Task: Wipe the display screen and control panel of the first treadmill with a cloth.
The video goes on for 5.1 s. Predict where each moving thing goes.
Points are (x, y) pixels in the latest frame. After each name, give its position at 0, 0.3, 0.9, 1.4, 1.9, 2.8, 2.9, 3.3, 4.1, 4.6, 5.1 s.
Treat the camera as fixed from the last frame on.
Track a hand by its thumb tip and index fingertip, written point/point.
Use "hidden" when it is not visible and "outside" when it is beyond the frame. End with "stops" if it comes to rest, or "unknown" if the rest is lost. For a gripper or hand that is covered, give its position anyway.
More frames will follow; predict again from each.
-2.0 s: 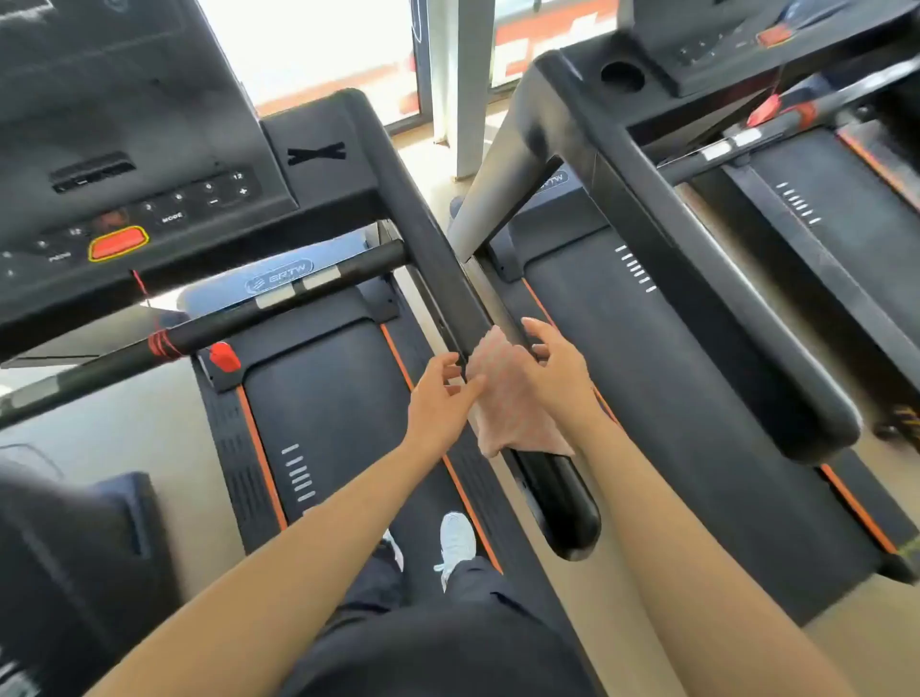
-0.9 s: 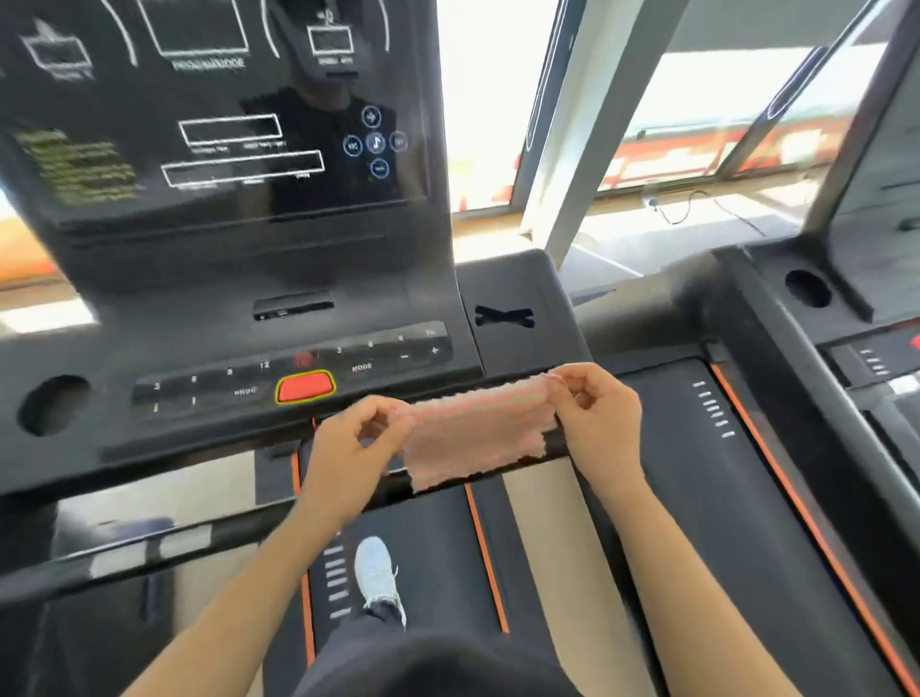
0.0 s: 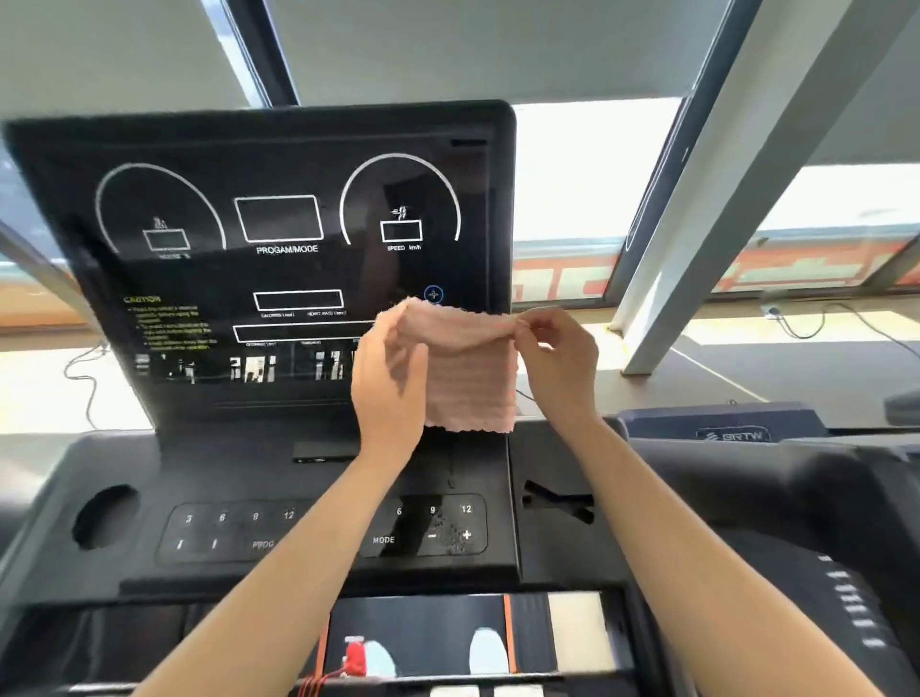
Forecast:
pink cleaning cloth: (457, 365) (443, 362) (439, 306) (425, 191) (426, 152) (387, 310) (387, 320) (387, 328) (298, 188) (291, 266) (304, 333)
left hand: (418, 344)/(403, 312) (490, 368)/(461, 303) (489, 305)/(471, 238) (487, 199)/(474, 108) (491, 95)/(453, 96) (450, 307)/(388, 258) (450, 317)/(380, 276) (443, 315)/(369, 284) (358, 164)/(277, 106) (344, 259)/(284, 213) (346, 321)/(281, 303)
right hand: (520, 328)/(517, 327) (522, 331)/(522, 333) (510, 315)/(512, 279) (511, 306)/(518, 266) (510, 216)/(523, 155) (507, 233)/(519, 186) (506, 241)/(520, 195) (506, 247)/(521, 199) (481, 206)/(502, 148) (346, 159)/(321, 107) (346, 158)/(324, 110)

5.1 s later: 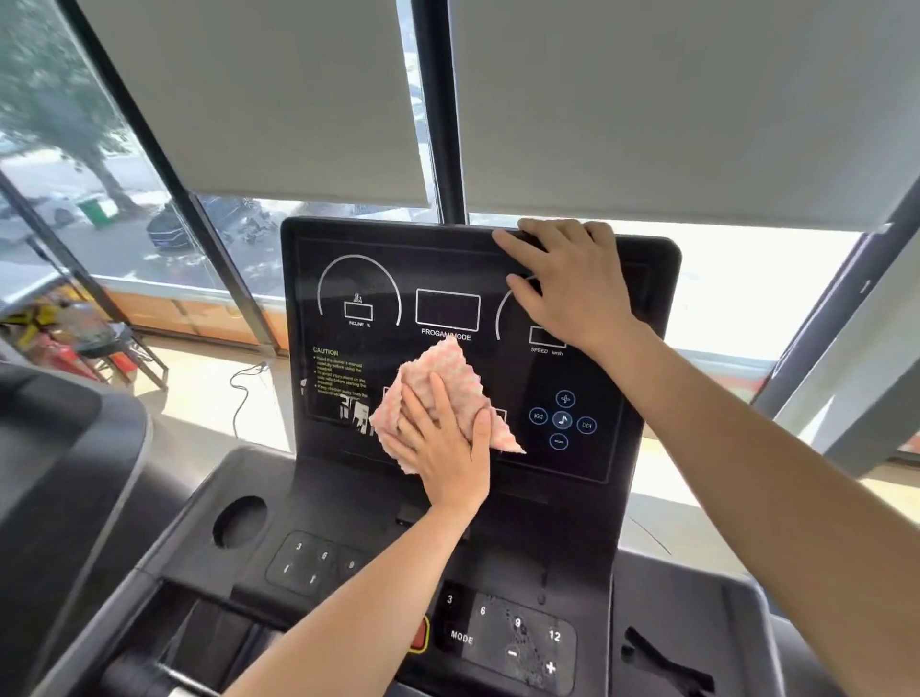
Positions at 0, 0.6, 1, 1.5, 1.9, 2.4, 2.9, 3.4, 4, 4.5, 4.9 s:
pink cleaning cloth: (440, 407) (392, 263) (382, 251) (376, 315) (372, 383) (334, 304) (334, 297) (343, 394) (346, 430) (388, 455) (469, 485)
left hand: (478, 405)/(427, 377) (437, 239)/(367, 209) (415, 214)/(381, 217) (414, 295)/(341, 285) (403, 365)/(340, 351) (381, 292)/(297, 263) (371, 285)/(308, 256) (372, 370)/(312, 371) (365, 417)/(313, 413) (403, 446)/(359, 443) (493, 477)/(437, 462)
right hand: (516, 272)/(507, 233) (502, 269)/(500, 224) (498, 226)/(486, 223) (495, 225)/(485, 220) (495, 230)/(486, 218) (457, 290)/(451, 247) (450, 315)/(437, 265) (447, 313)/(437, 267) (542, 489)/(550, 454) (587, 535)/(638, 483) (592, 546)/(636, 484)

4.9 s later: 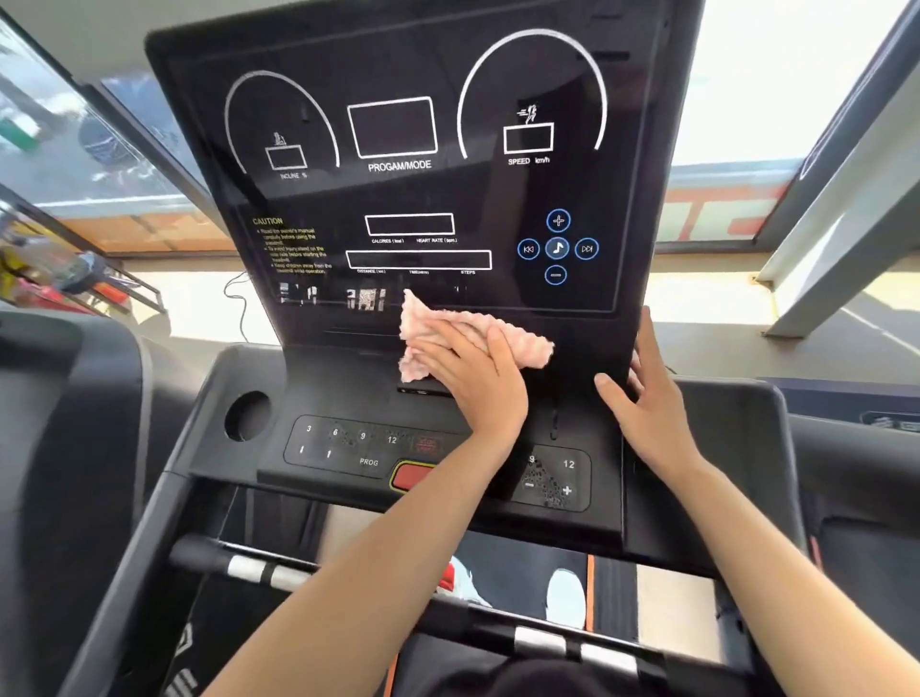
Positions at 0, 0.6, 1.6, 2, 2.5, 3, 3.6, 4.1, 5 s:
pink cleaning cloth: (463, 341) (588, 378) (594, 422) (515, 399) (477, 401) (436, 380) (307, 388) (275, 405) (329, 436)
left hand: (487, 327)/(426, 324) (626, 397)/(613, 379) (446, 424)/(444, 389) (363, 423)/(374, 398) (299, 439)/(283, 409) (289, 444)/(281, 412) (261, 473)/(261, 446) (245, 483)/(244, 455) (278, 506)/(249, 460)
right hand: (600, 378)/(646, 307) (665, 431)/(688, 373) (553, 446)/(554, 396) (463, 430)/(461, 378) (475, 418)/(473, 386) (430, 403)/(414, 377) (312, 415)/(288, 406) (263, 411)/(286, 376) (293, 456)/(340, 415)

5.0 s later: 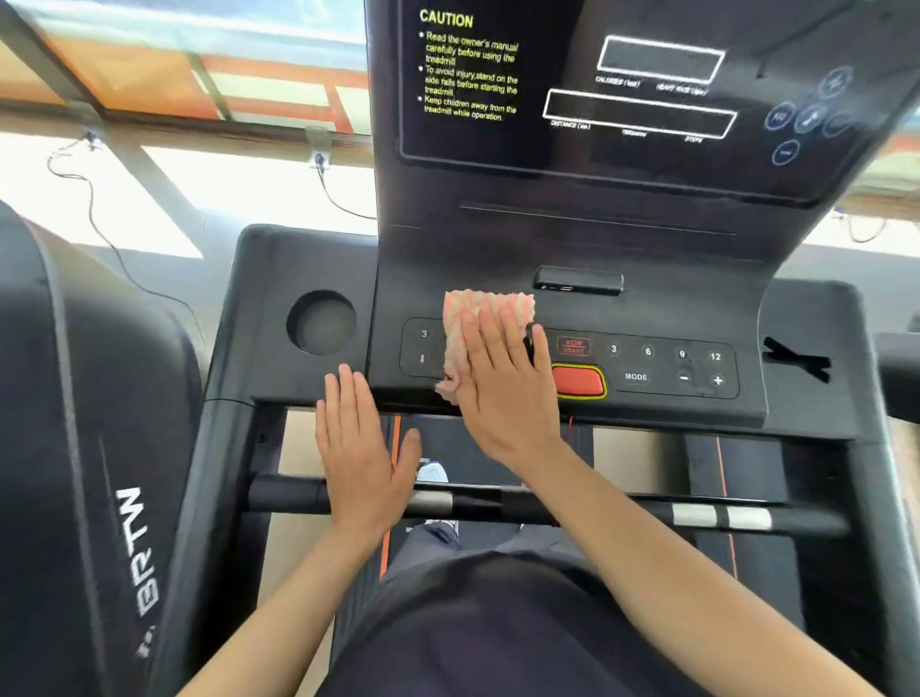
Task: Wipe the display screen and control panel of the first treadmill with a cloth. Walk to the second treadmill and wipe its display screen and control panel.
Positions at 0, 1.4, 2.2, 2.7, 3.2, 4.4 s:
pink cleaning cloth: (483, 339) (738, 354) (528, 323) (380, 346) (473, 524) outside
left hand: (403, 425)/(349, 375) (475, 441)/(422, 391) (461, 448)/(426, 392) (341, 473)/(320, 432) (415, 526)/(426, 491) outside
right hand: (462, 363)/(471, 316) (722, 361)/(748, 323) (507, 360)/(503, 307) (395, 392)/(358, 343) (483, 530)/(467, 547) outside

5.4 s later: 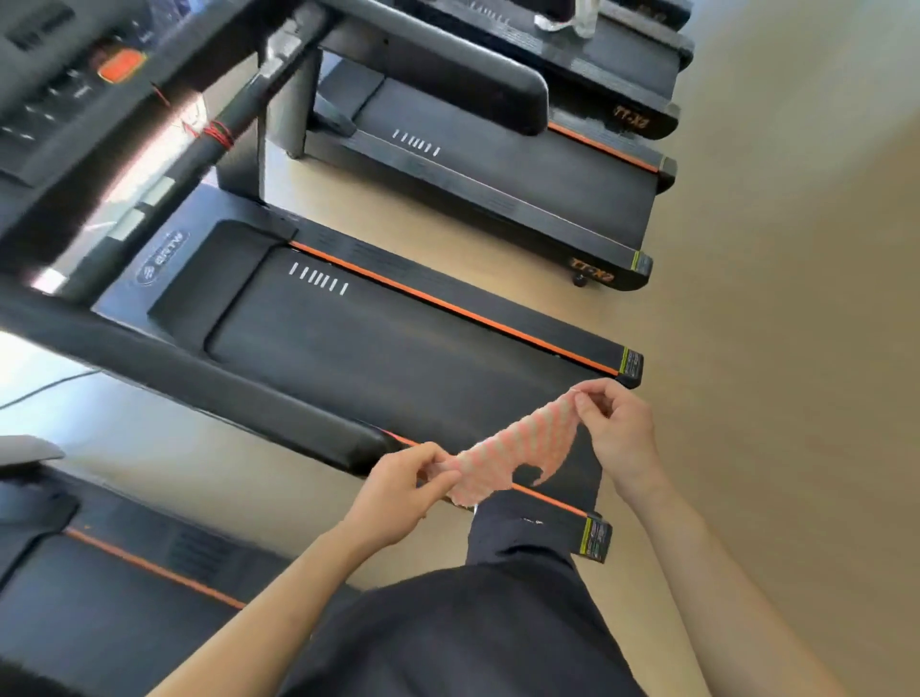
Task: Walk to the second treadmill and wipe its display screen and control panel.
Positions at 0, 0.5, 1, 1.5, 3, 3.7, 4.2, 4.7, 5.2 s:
pink cleaning cloth: (512, 448) (444, 295) (273, 190) (17, 71) outside outside outside outside outside
left hand: (455, 475)/(454, 482) (403, 303)/(409, 298) (233, 223)/(240, 214) outside outside outside outside outside outside
right hand: (582, 401)/(572, 398) (485, 266)/(478, 260) (294, 147)/(302, 148) (1, 0)/outside outside outside outside outside outside

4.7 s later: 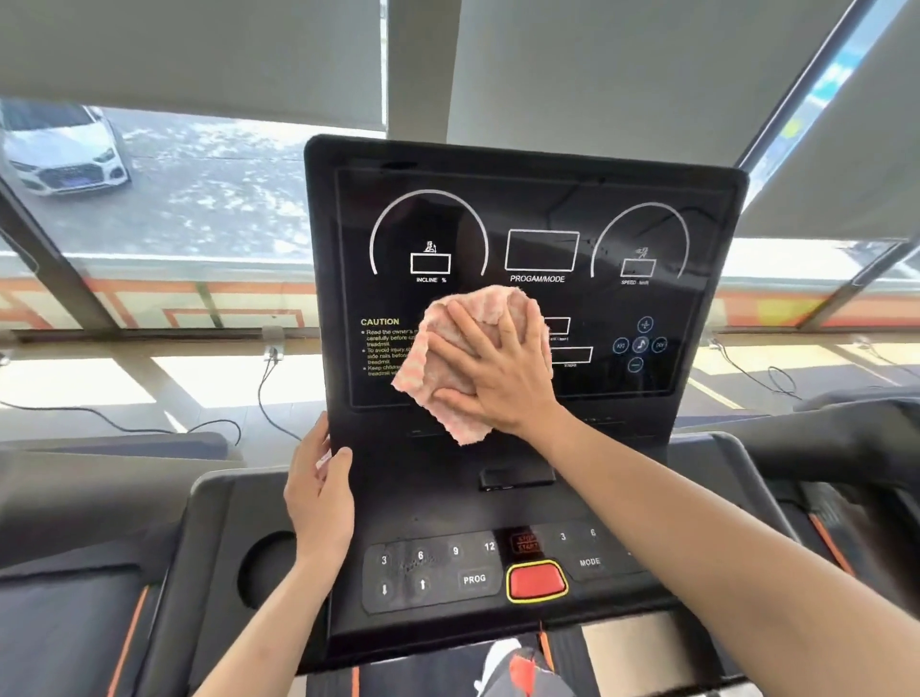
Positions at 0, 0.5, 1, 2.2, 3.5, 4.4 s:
pink cleaning cloth: (474, 361) (536, 209) (557, 337) (620, 328) (653, 357) (601, 432)
left hand: (341, 454)/(326, 414) (352, 453)/(325, 415) (355, 459)/(325, 416) (381, 445)/(341, 416) stops
right hand: (434, 388)/(431, 324) (486, 215)/(516, 149) (515, 334)/(553, 291) (582, 314)/(652, 277) (649, 332)/(699, 327) (568, 429)/(612, 394)

